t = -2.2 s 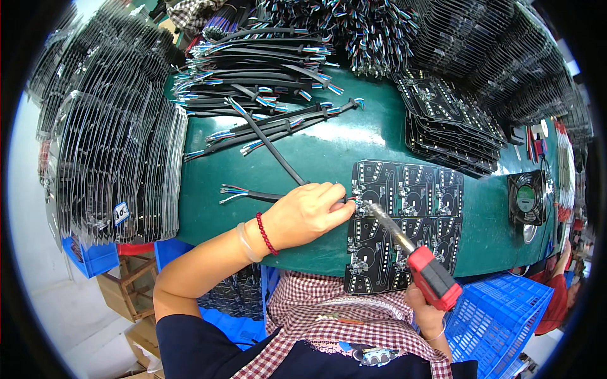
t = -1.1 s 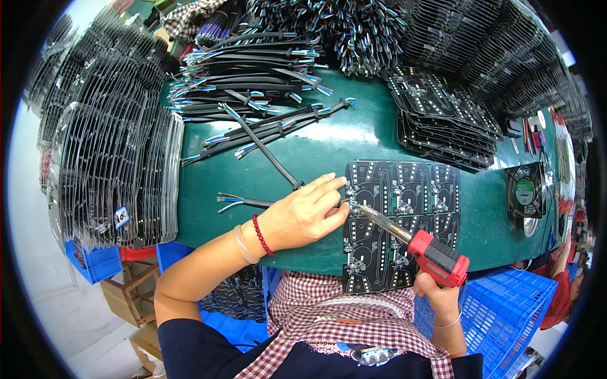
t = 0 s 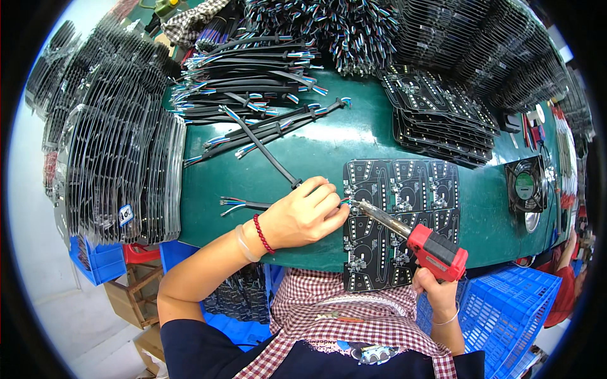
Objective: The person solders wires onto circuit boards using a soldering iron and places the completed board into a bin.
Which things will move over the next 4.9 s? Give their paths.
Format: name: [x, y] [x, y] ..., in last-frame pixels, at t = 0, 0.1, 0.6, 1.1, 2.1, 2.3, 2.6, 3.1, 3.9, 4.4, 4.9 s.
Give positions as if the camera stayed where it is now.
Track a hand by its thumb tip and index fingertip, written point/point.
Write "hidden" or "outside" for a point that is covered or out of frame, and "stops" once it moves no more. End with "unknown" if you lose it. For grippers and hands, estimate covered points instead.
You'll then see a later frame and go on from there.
red soldering gun: [425, 243] [428, 245] [425, 243] [446, 240] [471, 271] [446, 285] [429, 289] [419, 288] stops
black sleeved cable with colored wires: [263, 149] [263, 149] [263, 149] [263, 149] [304, 252] [295, 263] [288, 262] stops
left hand: [332, 214]/[343, 207] [333, 214]/[343, 207] [332, 215]/[344, 207] [330, 215]/[342, 207] [334, 256]/[356, 250] [322, 267]/[345, 260] [317, 269]/[346, 260] [324, 264]/[343, 255] stops
right hand: [416, 272]/[418, 260] [416, 275]/[419, 261] [419, 272]/[421, 265] [437, 269]/[432, 253] [463, 302]/[455, 272] [439, 312]/[428, 297] [424, 315]/[412, 315] [406, 316]/[403, 315] [404, 319]/[405, 317] stops

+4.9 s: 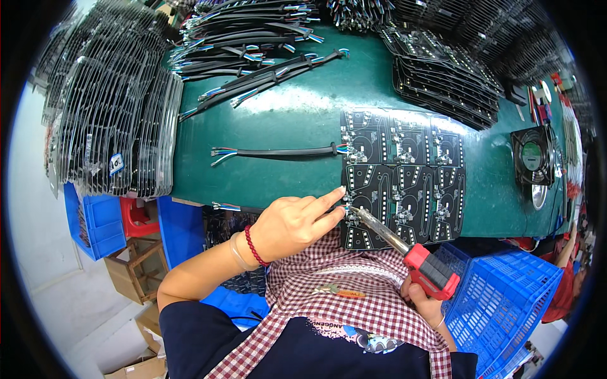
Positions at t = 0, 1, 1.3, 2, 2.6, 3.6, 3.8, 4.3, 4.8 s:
red soldering gun: [420, 261] [421, 263] [421, 264] [428, 257] [427, 256] [457, 252] [469, 247] [494, 242] [487, 224]
black sleeved cable with colored wires: [253, 77] [253, 77] [253, 77] [253, 77] [253, 77] [253, 77] [253, 77] [256, 76] [334, 146]
left hand: [323, 222]/[336, 210] [325, 225]/[334, 212] [326, 224]/[336, 212] [326, 223]/[336, 214] [327, 224]/[337, 214] [329, 226]/[335, 216] [331, 226]/[333, 210] [277, 80]/[273, 67] [378, 160]/[394, 153]
right hand: [401, 290]/[401, 289] [403, 295]/[405, 291] [400, 293]/[403, 289] [418, 285]/[415, 269] [418, 284]/[412, 284] [448, 282]/[437, 255] [460, 275]/[450, 248] [487, 264]/[475, 243] [482, 253]/[470, 227]

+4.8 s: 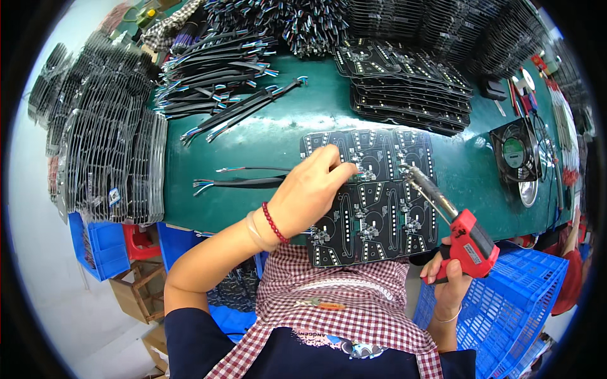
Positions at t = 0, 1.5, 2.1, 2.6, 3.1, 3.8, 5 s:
red soldering gun: [464, 232] [427, 221] [430, 221] [429, 224] [427, 227] [432, 221] [431, 224]
right hand: [457, 263]/[447, 236] [418, 249]/[416, 243] [423, 246]/[413, 248] [421, 251]/[417, 241] [420, 249]/[411, 268] [428, 247]/[420, 242] [423, 252]/[419, 245]

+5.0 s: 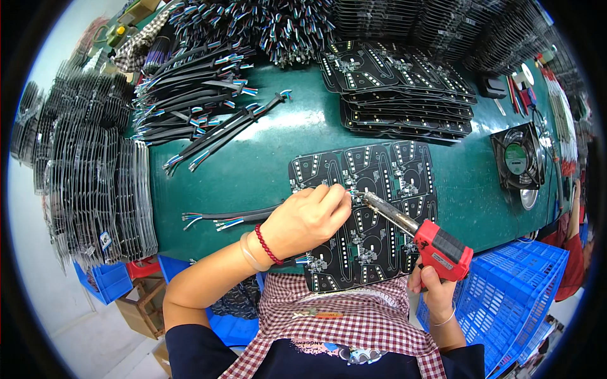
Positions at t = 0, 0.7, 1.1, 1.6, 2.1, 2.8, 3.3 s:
right hand: [423, 268]/[418, 259] [410, 277]/[412, 271] [422, 277]/[424, 254] [423, 273]/[423, 253] [432, 261]/[427, 272] [434, 261]/[427, 247] [427, 265]/[424, 255]

